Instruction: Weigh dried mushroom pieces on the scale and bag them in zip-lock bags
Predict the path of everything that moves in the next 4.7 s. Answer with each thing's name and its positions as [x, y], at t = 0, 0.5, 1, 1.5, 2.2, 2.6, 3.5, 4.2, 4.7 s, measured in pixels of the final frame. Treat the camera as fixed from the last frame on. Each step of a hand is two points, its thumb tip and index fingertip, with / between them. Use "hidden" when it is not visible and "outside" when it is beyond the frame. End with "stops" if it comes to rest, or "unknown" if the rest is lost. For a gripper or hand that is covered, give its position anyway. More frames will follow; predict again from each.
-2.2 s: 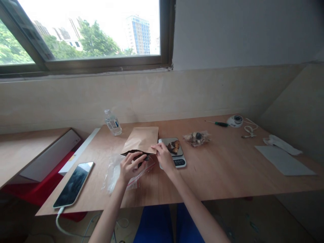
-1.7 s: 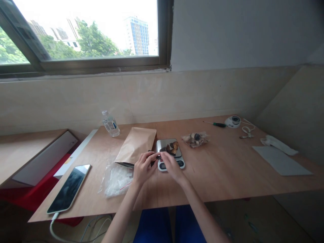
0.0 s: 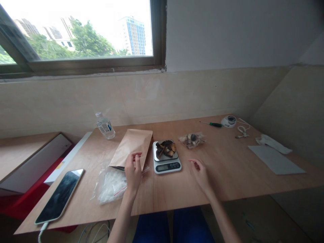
clear zip-lock bag with red seal: [122, 182] [131, 180] [136, 180] [139, 181] [153, 175] [164, 178] [150, 171] [158, 165] [154, 167]
tan dried mushroom pieces: [170, 148] [170, 148] [170, 148] [170, 148] [170, 148] [170, 148] [169, 150] [172, 147] [155, 166]
left hand: [138, 155]/[141, 154] [127, 177]/[126, 172] [140, 179]/[138, 175] [143, 186]/[145, 178] [160, 188]/[161, 174] [160, 187]/[162, 187] [142, 167]/[143, 172] [147, 161]/[148, 167] [143, 164]/[145, 167]
right hand: [193, 161]/[189, 160] [194, 161]/[191, 161] [193, 162]/[190, 161] [170, 177]/[165, 176] [164, 179]/[163, 180] [161, 182]/[165, 185] [166, 154]/[168, 144] [169, 150]/[169, 147] [157, 162]/[150, 160]

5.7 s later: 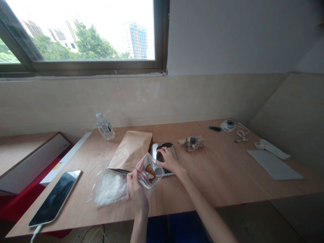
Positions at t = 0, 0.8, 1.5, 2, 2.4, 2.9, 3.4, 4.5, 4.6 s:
clear zip-lock bag with red seal: [150, 171] [151, 166] [151, 168] [155, 169] [153, 173] [157, 178] [157, 184] [168, 172] [170, 173]
dark dried mushroom pieces: [160, 155] [152, 164] [151, 173] [153, 174] [152, 178] [156, 182] [156, 192] [164, 178] [166, 178]
tan dried mushroom pieces: [150, 173] [151, 171] [153, 169] [156, 171] [156, 175] [159, 180] [161, 188] [175, 174] [176, 174]
dark dried mushroom slice: [168, 145] [168, 145] [167, 148] [155, 157] [153, 165] [156, 169] hidden hidden hidden
left hand: [136, 169]/[139, 173] [137, 165]/[140, 166] [139, 167]/[142, 165] [141, 166]/[144, 166] [140, 168]/[144, 166] [146, 168]/[151, 169] [150, 169]/[151, 173] [154, 168]/[157, 166] [154, 168]/[156, 165]
right hand: [157, 160]/[156, 152] [151, 164]/[146, 158] [165, 149]/[163, 146] [151, 161]/[147, 154] [159, 163]/[154, 156] [162, 160]/[157, 164] [168, 169]/[162, 163] [189, 163]/[183, 164] [188, 163]/[184, 163]

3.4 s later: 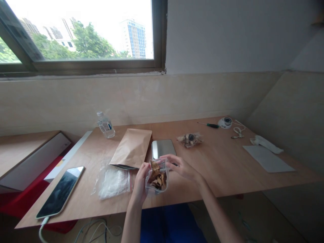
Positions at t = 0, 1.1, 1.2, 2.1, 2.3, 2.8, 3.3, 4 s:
clear zip-lock bag with red seal: [157, 178] [168, 167] [169, 168] [170, 171] [170, 172] [169, 171] [168, 170] [162, 171]
dark dried mushroom pieces: [156, 182] [163, 171] [165, 171] [165, 176] [165, 177] [164, 175] [163, 173] hidden
tan dried mushroom pieces: [160, 180] [173, 168] [175, 168] [175, 172] [175, 173] [174, 172] [174, 174] hidden
left hand: [150, 164]/[151, 168] [154, 163]/[157, 161] [154, 163]/[156, 161] [154, 164]/[154, 163] [154, 164]/[155, 164] [153, 165]/[154, 164] [151, 164]/[151, 162] [154, 167]/[156, 166]
right hand: [167, 164]/[161, 159] [187, 158]/[182, 159] [187, 158]/[182, 159] [186, 162]/[184, 162] [186, 162]/[184, 163] [186, 160]/[180, 156] [174, 165]/[176, 169] [160, 163]/[161, 169]

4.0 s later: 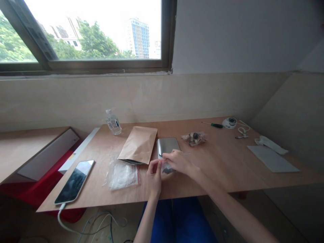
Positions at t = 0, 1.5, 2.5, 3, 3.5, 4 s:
clear zip-lock bag with red seal: [168, 167] [169, 167] [172, 169] [174, 168] [199, 149] [197, 149]
dark dried mushroom pieces: hidden hidden [166, 171] [169, 172] [196, 152] [194, 152]
tan dried mushroom pieces: hidden hidden [178, 172] [184, 170] [203, 148] hidden
left hand: [161, 163]/[162, 162] [163, 164]/[162, 163] [160, 162]/[162, 162] [160, 159]/[165, 162] [138, 166]/[139, 165] [124, 158]/[124, 153]
right hand: [166, 160]/[167, 165] [170, 161]/[171, 163] [181, 161]/[177, 164] [189, 158]/[186, 161] [207, 138]/[205, 136] [199, 148]/[199, 143]

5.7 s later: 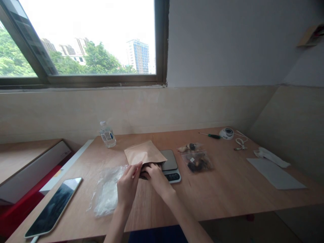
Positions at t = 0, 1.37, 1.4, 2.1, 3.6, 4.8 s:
left hand: [140, 169]/[142, 164] [132, 162]/[133, 160] [132, 162]/[133, 159] [133, 164]/[134, 161] [132, 165]/[134, 163] [132, 171]/[133, 168]
right hand: [144, 173]/[140, 173] [165, 160]/[162, 157] [165, 160]/[163, 156] [172, 169]/[170, 160] [160, 176]/[153, 167] [141, 174]/[136, 171]

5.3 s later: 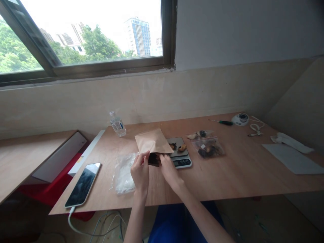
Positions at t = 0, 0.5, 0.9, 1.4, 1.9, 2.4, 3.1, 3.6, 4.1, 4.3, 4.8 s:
brown dried mushroom pieces: hidden [156, 161] [182, 144] [180, 141] [176, 147] [171, 153] stops
left hand: [148, 155]/[150, 153] [148, 156]/[150, 154] [142, 156]/[143, 154] [141, 157]/[141, 154] [141, 157]/[142, 154] [140, 156]/[141, 153] [140, 156]/[141, 154] [141, 155]/[142, 153] stops
right hand: [162, 160]/[155, 154] [159, 164]/[152, 157] [180, 146]/[178, 140] [178, 142]/[176, 136] [173, 148]/[171, 139] [187, 141]/[183, 138] [189, 139]/[185, 139] [183, 139]/[180, 138] [152, 165]/[146, 159] [152, 158]/[148, 156] [155, 165]/[147, 164]

